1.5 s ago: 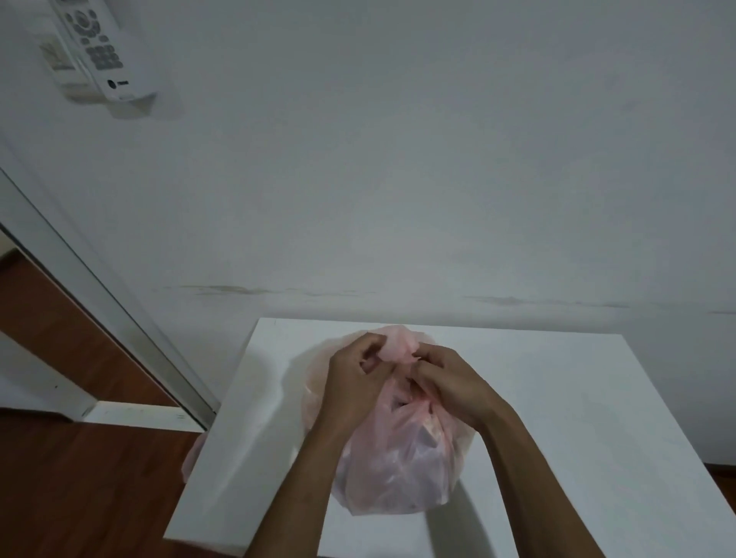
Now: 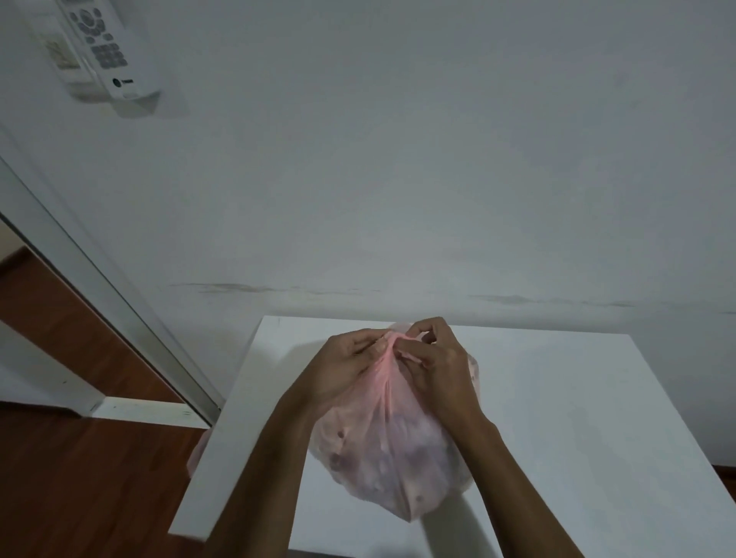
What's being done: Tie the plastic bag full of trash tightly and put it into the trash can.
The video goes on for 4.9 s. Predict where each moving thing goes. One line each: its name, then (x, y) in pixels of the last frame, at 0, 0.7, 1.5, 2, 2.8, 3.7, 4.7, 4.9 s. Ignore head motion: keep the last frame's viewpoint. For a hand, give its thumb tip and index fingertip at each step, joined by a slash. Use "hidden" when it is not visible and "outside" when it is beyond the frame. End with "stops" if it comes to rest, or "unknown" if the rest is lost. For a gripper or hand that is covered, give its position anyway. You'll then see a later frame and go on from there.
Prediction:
pink plastic bag of trash: (393, 428) (385, 392) (380, 395) (406, 383) (269, 416) (81, 408) (180, 398) (204, 410)
left hand: (389, 341)/(399, 339) (346, 313)/(345, 321) (327, 324)/(332, 308) (350, 303)/(349, 322) (205, 391)/(193, 395) (27, 389)/(39, 394) (159, 385)/(159, 384) (188, 401)/(186, 396)
right hand: (397, 350)/(395, 343) (436, 390)/(431, 380) (424, 375)/(433, 391) (465, 355)/(466, 341) (296, 370)/(309, 357) (93, 368)/(135, 360) (194, 383)/(212, 387) (215, 402)/(234, 404)

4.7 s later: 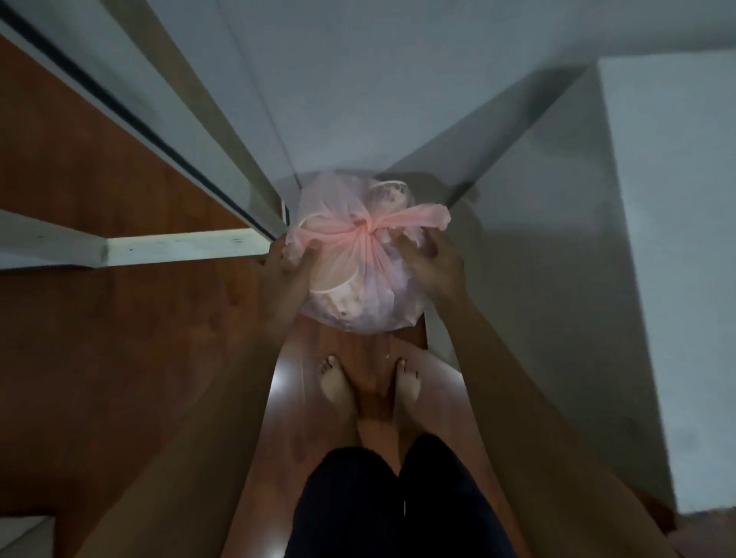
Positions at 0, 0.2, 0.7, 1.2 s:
pink plastic bag of trash: (362, 255) (362, 255) (360, 273) (363, 301)
small trash can with pink liner: hidden hidden (357, 287) (358, 308)
left hand: (317, 242)/(295, 236) (332, 248)/(310, 239) (351, 276)/(328, 259) (338, 317)/(327, 302)
right hand: (392, 231)/(406, 228) (387, 245)/(402, 240) (377, 274)/(392, 267) (374, 305)/(389, 308)

